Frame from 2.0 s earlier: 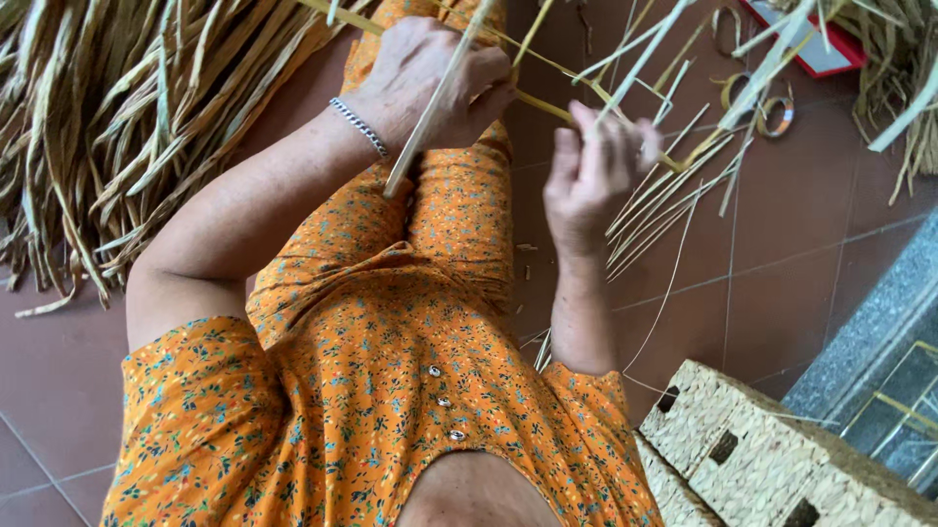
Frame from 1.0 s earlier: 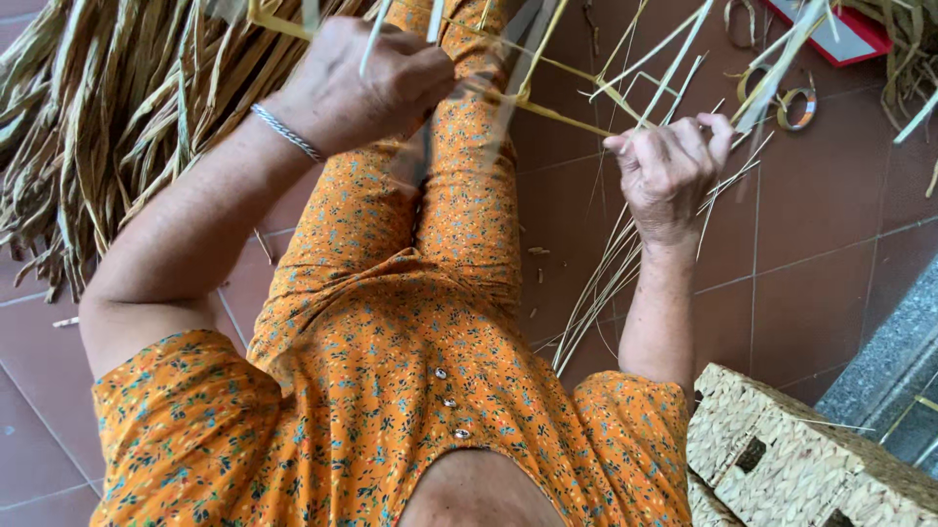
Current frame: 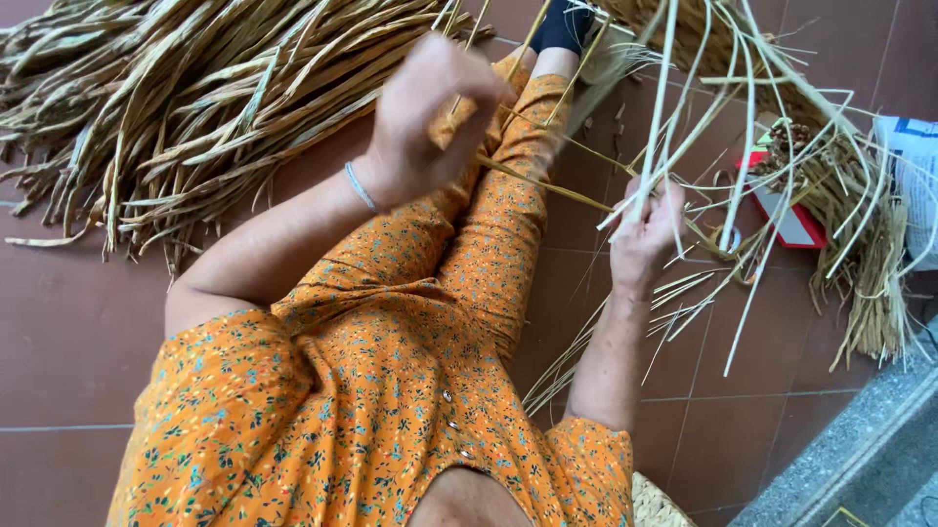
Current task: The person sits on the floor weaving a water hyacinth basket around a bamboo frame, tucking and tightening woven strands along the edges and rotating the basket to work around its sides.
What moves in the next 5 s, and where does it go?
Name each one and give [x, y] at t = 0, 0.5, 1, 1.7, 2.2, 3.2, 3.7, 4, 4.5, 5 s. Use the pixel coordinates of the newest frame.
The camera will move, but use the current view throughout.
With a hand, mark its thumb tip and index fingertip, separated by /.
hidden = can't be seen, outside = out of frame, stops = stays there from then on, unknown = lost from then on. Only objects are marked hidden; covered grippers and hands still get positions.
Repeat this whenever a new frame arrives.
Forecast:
partly woven water hyacinth basket on a yellow frame: [667, 81] [652, 64] [698, 72] [399, 28] [453, 19] [441, 6] [418, 1] outside outside outside
left hand: [491, 104]/[507, 85] [516, 93]/[512, 97] [549, 85]/[556, 47] [381, 101]/[363, 29] [481, 157]/[497, 100] [286, 39]/[270, 33] [304, 63]/[287, 60] unknown
right hand: [638, 186]/[641, 175] [613, 206]/[639, 192] [640, 176]/[669, 161] [427, 81]/[452, 18] [469, 124]/[441, 116] [486, 126]/[526, 82] [323, 94]/[315, 61] [296, 65]/[313, 71] [312, 103]/[327, 95] [464, 69]/[457, 39]

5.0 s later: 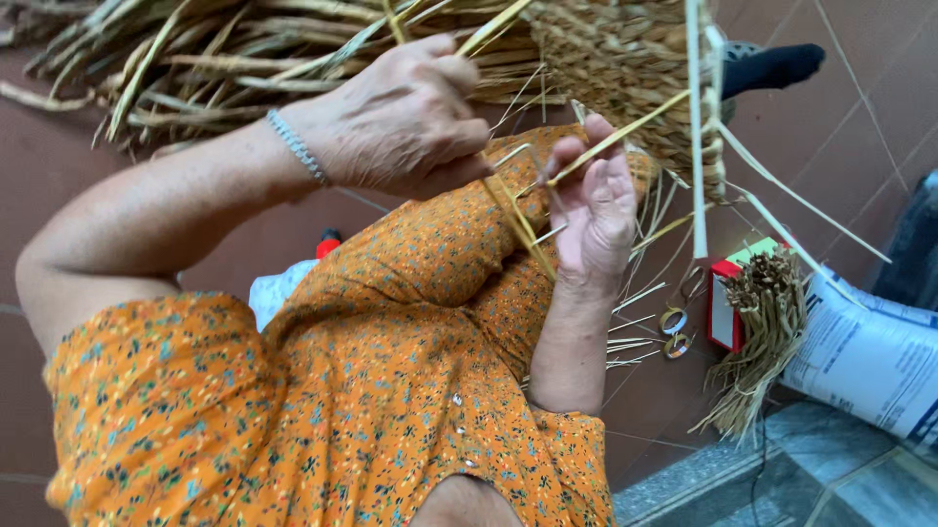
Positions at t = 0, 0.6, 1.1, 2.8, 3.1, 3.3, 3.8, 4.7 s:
partly woven water hyacinth basket on a yellow frame: [601, 95] [587, 103] [590, 68] outside [905, 129] [818, 135] [682, 199] [645, 185]
left hand: [478, 182]/[433, 155] [467, 179]/[465, 157] [436, 87]/[448, 46] unknown
right hand: [596, 175]/[594, 135] [608, 134]/[626, 106] [528, 190]/[560, 144] outside outside/[926, 302] [858, 325]/[832, 276] [651, 309]/[639, 284] [591, 256]/[609, 239]

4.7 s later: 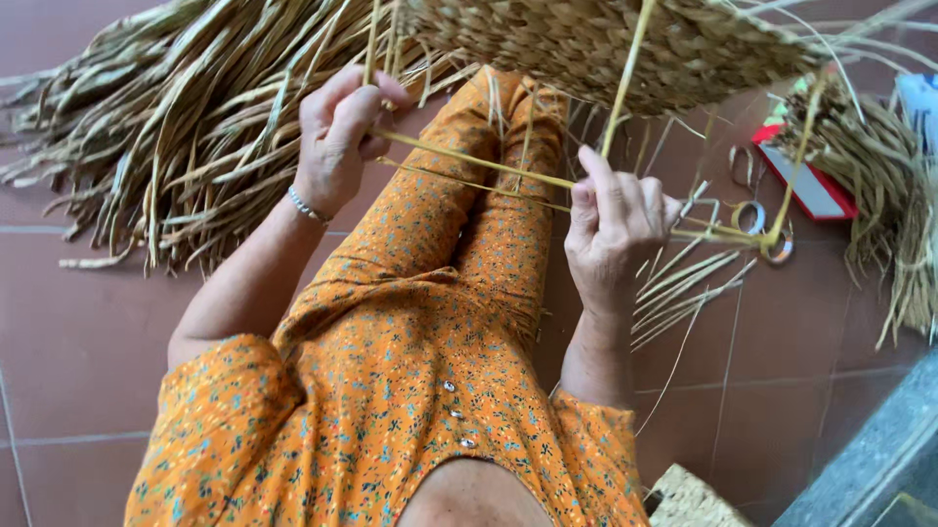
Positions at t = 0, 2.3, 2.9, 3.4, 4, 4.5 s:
partly woven water hyacinth basket on a yellow frame: [586, 81] [554, 83] [595, 100] [573, 70] [598, 42] [586, 34]
left hand: [377, 98]/[398, 104] [367, 98]/[370, 88] [405, 121]/[432, 101] [428, 338]/[447, 329] [400, 105]/[412, 88] [410, 90]/[424, 102]
right hand: [576, 177]/[587, 152] [572, 178]/[572, 161] [572, 153]/[575, 135] [593, 139]/[590, 127] [615, 139]/[613, 130] [615, 130]/[617, 117]

